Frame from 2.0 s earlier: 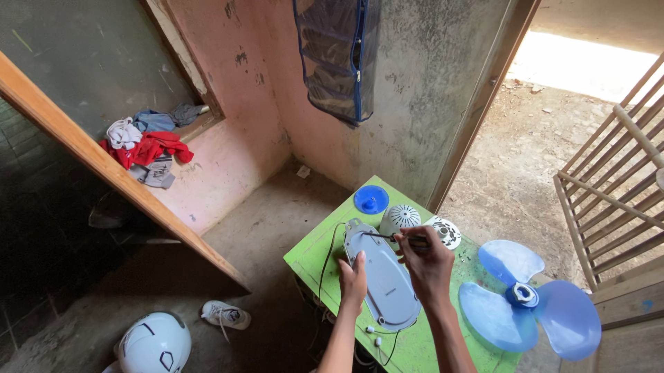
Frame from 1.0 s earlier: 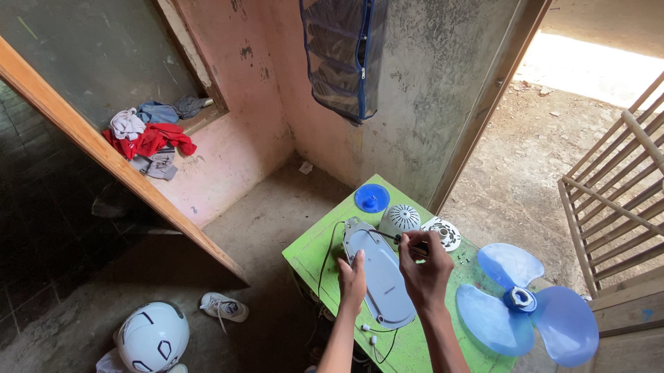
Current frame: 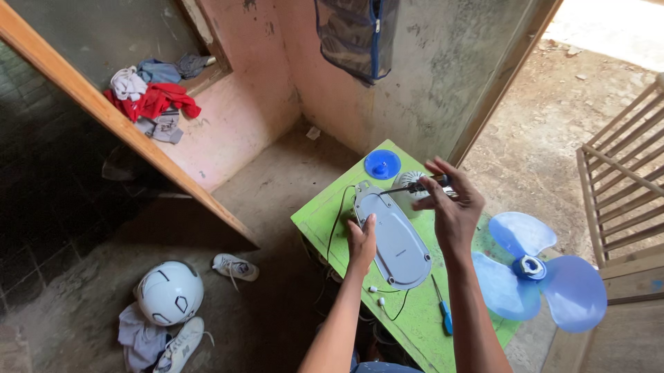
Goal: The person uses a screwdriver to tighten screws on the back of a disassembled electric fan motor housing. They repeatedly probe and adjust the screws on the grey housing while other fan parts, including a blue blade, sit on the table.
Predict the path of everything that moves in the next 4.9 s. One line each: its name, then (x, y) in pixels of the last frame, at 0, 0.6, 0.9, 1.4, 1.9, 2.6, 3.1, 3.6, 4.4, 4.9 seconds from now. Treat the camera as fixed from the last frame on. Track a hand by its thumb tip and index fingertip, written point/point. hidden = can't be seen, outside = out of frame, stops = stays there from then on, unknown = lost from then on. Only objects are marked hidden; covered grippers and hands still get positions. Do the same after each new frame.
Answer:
grey fan motor housing: (391, 237) (390, 237) (390, 237) (387, 238) (387, 239) (384, 237) (382, 244) (374, 236) (379, 236) (381, 237)
black-handled screwdriver: (416, 186) (410, 183) (406, 183) (411, 192) (415, 192) (407, 175) (419, 182) (410, 198) (415, 195) (410, 201)
left hand: (374, 215)/(349, 221) (373, 215)/(347, 220) (373, 216)/(346, 223) (369, 219)/(366, 225) (375, 224)/(361, 224) (373, 239)/(353, 242) (373, 235)/(373, 235) (364, 224)/(364, 217) (367, 224)/(367, 224) (367, 225)/(365, 226)
right hand: (427, 177)/(437, 157) (419, 177)/(432, 165) (419, 183)/(416, 158) (415, 186)/(432, 180) (419, 187)/(431, 182) (407, 172)/(417, 168) (408, 182)/(419, 180) (423, 200)/(432, 196) (431, 203)/(439, 193) (414, 203)/(426, 198)

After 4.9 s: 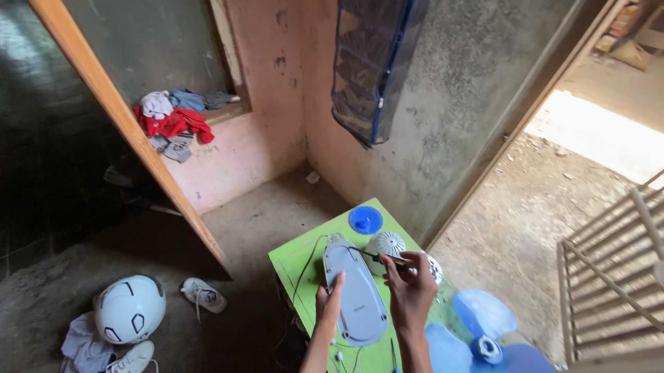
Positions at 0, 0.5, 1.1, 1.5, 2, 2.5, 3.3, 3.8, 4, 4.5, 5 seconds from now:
black-handled screwdriver: (382, 258) (363, 251) (368, 244) (375, 243) (367, 236) (363, 236) (362, 237) (374, 240) (372, 241) (374, 251) (388, 250)
left hand: (342, 276)/(341, 276) (347, 277)/(342, 281) (347, 279)/(337, 289) (347, 278)/(339, 289) (348, 277)/(338, 284) (349, 277)/(338, 283) (349, 276)/(339, 282) (350, 277)/(342, 284) (348, 278)/(340, 272) (350, 278)/(338, 258) (353, 281)/(330, 260)
right hand: (384, 261)/(396, 258) (364, 256)/(366, 246) (363, 234)/(367, 228) (380, 235)/(386, 228) (360, 231)/(375, 226) (369, 232)/(367, 219) (364, 230)/(366, 218) (381, 231)/(387, 219) (380, 236)/(378, 225) (385, 259)/(381, 246) (403, 248)/(398, 227)

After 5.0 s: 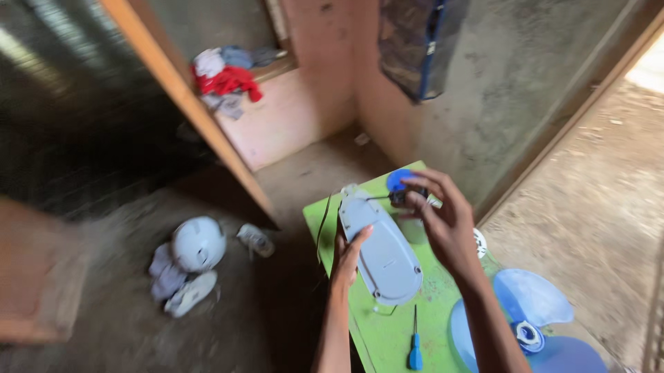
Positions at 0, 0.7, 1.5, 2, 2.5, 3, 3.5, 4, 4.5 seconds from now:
grey fan motor housing: (379, 248) (390, 300) outside outside outside outside outside outside outside
black-handled screwdriver: (396, 196) (587, 372) outside outside outside outside outside outside outside
left hand: (371, 230)/(353, 210) (383, 305)/(343, 253) outside/(366, 325) outside/(383, 326) outside/(373, 329) outside/(372, 339) outside/(349, 358) outside/(341, 361) outside/(358, 353)
right hand: (413, 195)/(411, 173) outside/(633, 303) unknown

